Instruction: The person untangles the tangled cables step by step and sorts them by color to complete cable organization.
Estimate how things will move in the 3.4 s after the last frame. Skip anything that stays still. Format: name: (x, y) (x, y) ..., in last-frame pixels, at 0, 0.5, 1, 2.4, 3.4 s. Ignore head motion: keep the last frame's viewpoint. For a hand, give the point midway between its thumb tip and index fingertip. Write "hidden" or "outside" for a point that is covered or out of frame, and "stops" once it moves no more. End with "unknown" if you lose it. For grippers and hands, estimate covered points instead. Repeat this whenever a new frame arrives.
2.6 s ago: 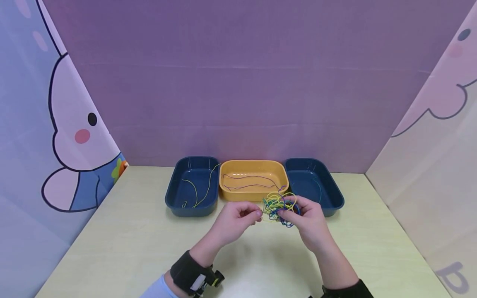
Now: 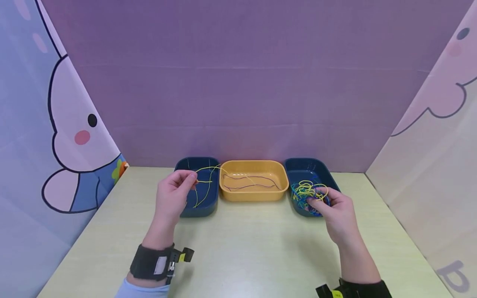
tangled bundle of colored cables: (309, 197) (308, 197) (308, 198) (306, 198) (291, 205)
yellow cable: (218, 168) (202, 169) (198, 179) (197, 198) (197, 198)
left hand: (196, 173) (186, 172) (184, 179) (195, 170) (240, 193)
right hand: (303, 194) (303, 194) (302, 194) (301, 195) (285, 199)

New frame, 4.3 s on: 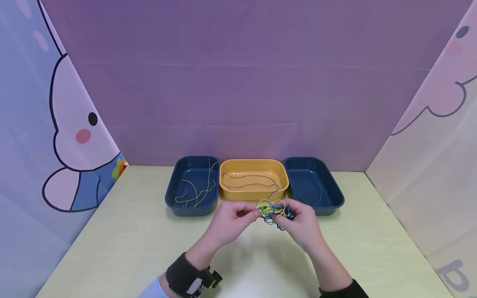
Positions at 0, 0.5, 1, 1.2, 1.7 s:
tangled bundle of colored cables: (274, 213) (273, 213) (277, 211) (279, 210) (289, 204)
yellow cable: (262, 209) (260, 209) (257, 207) (257, 205) (252, 198)
left hand: (256, 209) (251, 208) (245, 205) (242, 202) (229, 190)
right hand: (269, 208) (269, 207) (274, 204) (278, 203) (286, 200)

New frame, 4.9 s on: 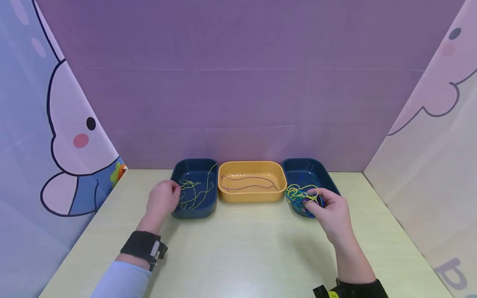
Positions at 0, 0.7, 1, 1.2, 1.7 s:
left hand: (181, 187) (188, 186) (195, 174) (202, 171) unknown

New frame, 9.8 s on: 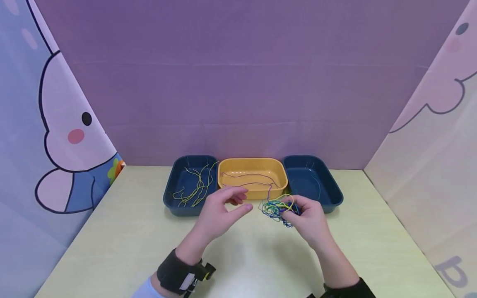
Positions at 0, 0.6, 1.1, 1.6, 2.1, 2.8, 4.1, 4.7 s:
tangled bundle of colored cables: (279, 209) (274, 214) (274, 214) (280, 211) (285, 209) (297, 201) (305, 198) (305, 198)
yellow cable: hidden (263, 209) (260, 204) (253, 192) (245, 199) (210, 179) (186, 168) (189, 180)
left hand: (248, 197) (256, 208) (253, 206) (242, 198) (235, 192) (202, 174) (180, 173) (184, 182)
right hand: (276, 204) (270, 209) (272, 207) (277, 204) (281, 201) (295, 196) (302, 194) (303, 193)

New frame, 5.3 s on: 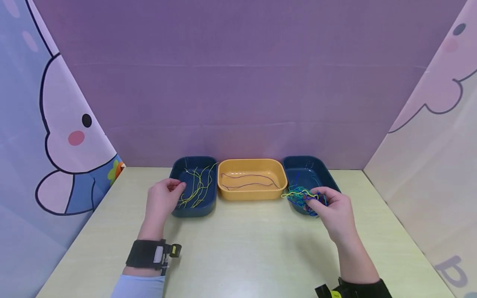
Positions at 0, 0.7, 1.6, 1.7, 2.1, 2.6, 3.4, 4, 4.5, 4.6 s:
tangled bundle of colored cables: (305, 199) (305, 199) (293, 204) (288, 207) (275, 214) (269, 218) (266, 217) (257, 211) (253, 208) (252, 210)
left hand: (184, 181) (184, 168) (223, 183) (233, 189) (255, 202) (260, 208) (252, 208) (246, 200) (251, 199) (252, 200)
right hand: (302, 193) (303, 194) (289, 197) (284, 200) (272, 207) (266, 212) (266, 208) (267, 207) (264, 208) (263, 209)

